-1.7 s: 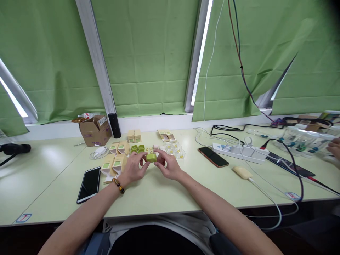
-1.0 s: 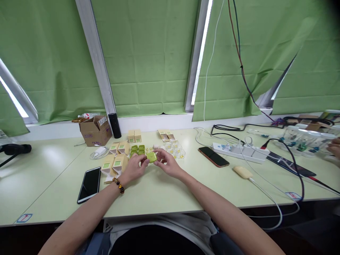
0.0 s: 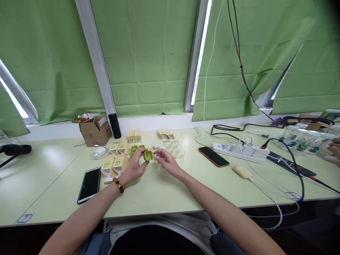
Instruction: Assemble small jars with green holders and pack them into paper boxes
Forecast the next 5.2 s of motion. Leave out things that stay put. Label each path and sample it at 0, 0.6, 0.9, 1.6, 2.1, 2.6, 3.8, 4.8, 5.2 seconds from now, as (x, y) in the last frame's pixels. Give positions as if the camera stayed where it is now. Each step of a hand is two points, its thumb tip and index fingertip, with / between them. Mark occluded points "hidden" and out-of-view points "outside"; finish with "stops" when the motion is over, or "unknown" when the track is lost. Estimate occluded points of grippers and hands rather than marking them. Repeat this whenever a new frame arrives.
green square holder: (148, 155) (142, 151) (141, 149) (141, 149) (144, 152) (145, 152) (148, 157) (146, 154) (149, 155)
small yellowish insert: hidden (148, 154) (148, 153) (153, 149) (161, 143) (154, 148) (150, 155) hidden hidden
left hand: (147, 161)/(148, 151) (146, 157)/(140, 147) (144, 155)/(140, 146) (144, 154)/(140, 145) (146, 157)/(144, 147) (145, 158)/(145, 147) (148, 160)/(149, 151) (145, 157)/(147, 148) (147, 158)/(146, 151)
right hand: (155, 156)/(154, 154) (156, 158)/(153, 159) (150, 157)/(150, 157) (155, 150)/(153, 151) (163, 141)/(165, 142) (156, 147)/(156, 147) (152, 156)/(149, 157) (153, 157)/(148, 152) (152, 159)/(147, 148)

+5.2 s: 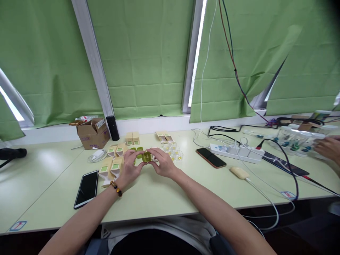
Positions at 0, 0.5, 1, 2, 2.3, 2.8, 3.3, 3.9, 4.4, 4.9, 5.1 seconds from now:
right hand: (150, 161)/(145, 150) (150, 158)/(150, 150) (148, 161)/(148, 153) (150, 158)/(149, 149) (151, 159)/(148, 149) (150, 160)/(147, 156) (150, 161)/(145, 156) stops

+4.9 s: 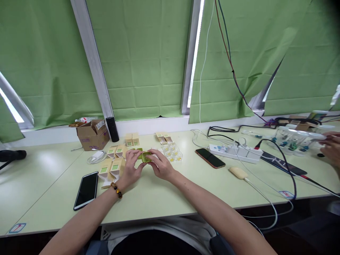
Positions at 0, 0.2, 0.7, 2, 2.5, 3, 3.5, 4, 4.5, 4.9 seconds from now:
green square holder: (146, 157) (146, 157) (148, 154) (140, 152) (140, 152) (139, 152) (139, 151) (140, 152) (141, 155) (143, 156)
small white jar: hidden hidden hidden (162, 158) (161, 156) (156, 148) (158, 147) (157, 149) (152, 153) (150, 154)
left hand: (144, 161)/(144, 152) (145, 161)/(144, 152) (143, 161)/(143, 149) (142, 156)/(140, 150) (141, 155)/(139, 149) (140, 154)/(138, 148) (140, 154)/(139, 149) (140, 155)/(138, 149) (144, 160)/(139, 151) (146, 162)/(141, 152)
right hand: (150, 162)/(145, 158) (150, 162)/(145, 158) (152, 151)/(151, 156) (166, 147)/(164, 146) (164, 160)/(161, 156) (156, 151)/(156, 145) (161, 146)/(157, 145) (155, 152)/(155, 147) (148, 157)/(151, 148) (147, 157)/(148, 153)

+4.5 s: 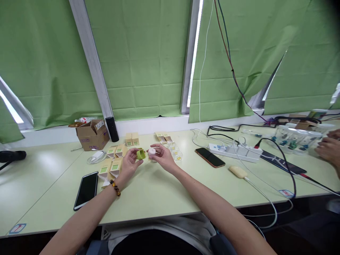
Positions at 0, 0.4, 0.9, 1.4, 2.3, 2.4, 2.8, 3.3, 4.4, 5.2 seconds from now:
small white jar: (152, 152) (150, 154) (149, 156) (149, 156) (146, 159) (146, 159) (147, 159) (146, 159) stops
left hand: (144, 160)/(139, 151) (145, 161)/(141, 151) (146, 163)/(144, 153) (147, 163)/(145, 152) stops
right hand: (148, 157)/(150, 148) (146, 157)/(148, 153) (146, 157)/(146, 156) (145, 157)/(146, 156) (145, 162)/(144, 154) (146, 162)/(144, 154) (146, 161)/(144, 154) (147, 161)/(143, 156) (147, 162)/(143, 157) (146, 162)/(142, 152)

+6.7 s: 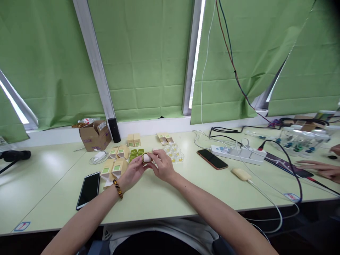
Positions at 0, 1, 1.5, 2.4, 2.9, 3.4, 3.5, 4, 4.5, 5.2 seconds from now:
green square holder: (143, 159) (147, 158) (145, 156) (149, 162) (142, 153) (141, 156) (141, 156) (140, 156) (140, 156) (138, 155)
small white jar: (147, 158) (148, 162) (147, 161) (153, 164) (146, 155) (146, 154) (145, 155) (143, 153) stops
clear plastic cover: hidden hidden hidden hidden (167, 153) (161, 153) (157, 154) (151, 153) (150, 151) (154, 153)
left hand: (143, 157)/(146, 157) (143, 158)/(143, 149) (145, 159)/(141, 152) (151, 168)/(150, 155) (145, 157)/(142, 150) (144, 157)/(143, 150) (143, 157)/(144, 151) (140, 154)/(142, 152) (139, 154)/(142, 152) (138, 153)/(140, 151)
right hand: (149, 161)/(147, 154) (147, 163)/(149, 154) (146, 162)/(148, 155) (151, 156)/(149, 156) (169, 154)/(167, 154) (163, 152)/(163, 154) (158, 151)/(159, 154) (153, 153)/(150, 156) (151, 155)/(151, 155) (152, 156)/(157, 147)

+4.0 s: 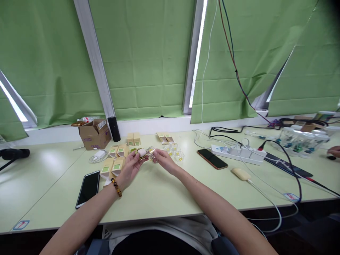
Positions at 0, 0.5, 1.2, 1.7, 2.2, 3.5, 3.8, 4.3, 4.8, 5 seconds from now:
green square holder: (140, 155) (140, 155) (138, 154) (139, 152) (145, 157) (150, 157) stops
small white jar: (142, 152) (141, 152) (140, 151) (143, 152) (150, 158) hidden hidden hidden hidden hidden
clear plastic cover: (151, 152) (150, 151) (154, 152) (154, 154) (155, 160) (154, 159) (153, 158) stops
left hand: (140, 153)/(142, 151) (139, 153)/(141, 151) (138, 153)/(140, 150) (144, 157)/(139, 148) (148, 163)/(146, 152) (150, 165)/(147, 152) (150, 163)/(145, 151) (147, 159)/(144, 151) (147, 160)/(144, 151) (145, 157)/(143, 151)
right hand: (153, 152)/(149, 155) (151, 154)/(151, 154) (152, 156)/(157, 147) (153, 149)/(153, 149) (153, 149)/(152, 161) (153, 148)/(151, 160) (153, 148)/(150, 155) stops

